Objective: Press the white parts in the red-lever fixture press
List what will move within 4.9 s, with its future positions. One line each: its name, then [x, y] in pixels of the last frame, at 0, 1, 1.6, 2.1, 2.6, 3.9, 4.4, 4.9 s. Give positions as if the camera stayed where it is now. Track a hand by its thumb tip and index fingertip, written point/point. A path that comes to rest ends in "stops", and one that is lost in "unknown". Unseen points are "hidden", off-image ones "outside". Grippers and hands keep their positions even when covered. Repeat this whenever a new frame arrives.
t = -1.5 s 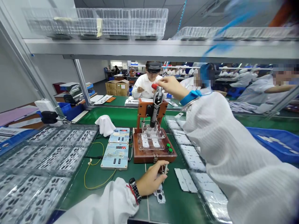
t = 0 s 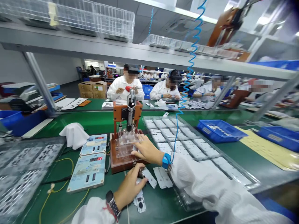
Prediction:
white flat part: [140, 174] [139, 174] [140, 174] [137, 171] [123, 155] [122, 150] stops
white flat part: [149, 177] [149, 177] [149, 177] [149, 177] [145, 179] [135, 147] stops
left hand: [145, 180]/[146, 169] [144, 176]/[143, 166] [144, 177]/[142, 165] [140, 173]/[138, 162] [127, 156]/[127, 146] [122, 142]/[123, 136] [129, 147]/[131, 143] [129, 150]/[129, 142]
right hand: [132, 153]/[131, 143] [163, 123]/[169, 124] [163, 130]/[163, 129] [159, 138]/[157, 138] [147, 183]/[139, 177] [134, 149]/[131, 142] [134, 150]/[131, 145] [134, 150]/[131, 145]

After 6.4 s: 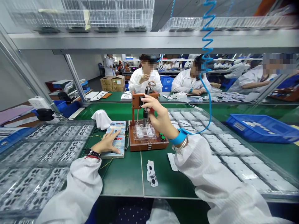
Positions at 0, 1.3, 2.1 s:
left hand: [120, 152]/[120, 131] [114, 153]/[118, 131] [137, 129]/[138, 120]
right hand: [150, 110]/[141, 110] [148, 109]/[148, 112] [148, 109]/[148, 111]

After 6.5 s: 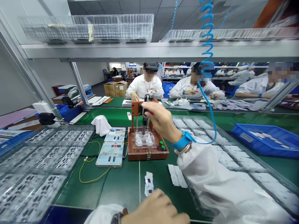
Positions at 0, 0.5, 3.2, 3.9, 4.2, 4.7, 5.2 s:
red press lever: [146, 111] [145, 86] stops
white flat part with black spots: [149, 185] [151, 190] [149, 181] [139, 140] [138, 140] [137, 140] [141, 142]
white flat part: hidden hidden [144, 187] [147, 178] [152, 182] [149, 139] [149, 141]
left hand: outside/[188, 222] [157, 215]/[156, 178] [151, 188]/[154, 172] [142, 145]/[142, 133] [141, 143]/[141, 133] [142, 143]/[137, 140] [135, 136]/[140, 138]
right hand: [146, 111]/[140, 106] [157, 89]/[155, 88] [198, 132]/[198, 130] [146, 197]/[140, 177] [152, 197]/[144, 172] [147, 144]/[143, 135] [147, 144]/[145, 135]

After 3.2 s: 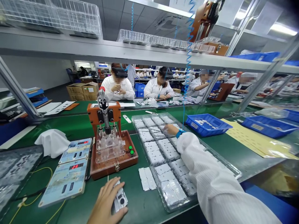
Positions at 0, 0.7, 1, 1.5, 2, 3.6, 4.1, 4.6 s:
red press lever: [102, 90] [102, 90] [102, 90] [102, 90] [102, 90] [102, 89] [102, 78] [99, 86]
white flat part with black spots: [120, 195] [105, 152] [104, 152] [101, 153] [107, 153] [106, 151] stops
white flat part: [114, 207] [117, 193] [120, 199] [116, 148] stops
left hand: [122, 202]/[125, 182] [107, 157]/[108, 142] [106, 154]/[108, 142] [106, 155]/[101, 152] [99, 148]/[106, 149] [107, 154]/[110, 140] [107, 154]/[110, 144] [95, 157]/[92, 142]
right hand: [163, 128]/[163, 126] [114, 219]/[109, 196] [117, 220]/[109, 191] [113, 155]/[109, 145] [114, 153]/[112, 144] [96, 80]/[100, 86] [92, 79]/[94, 74] [92, 103]/[84, 100]

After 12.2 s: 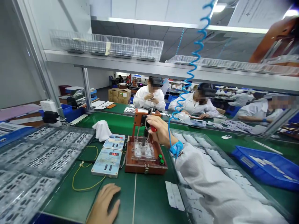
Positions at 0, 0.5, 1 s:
red press lever: [153, 128] [151, 99] [151, 99]
right hand: [149, 131]/[145, 122] [161, 104]/[159, 106] [146, 155]/[144, 152]

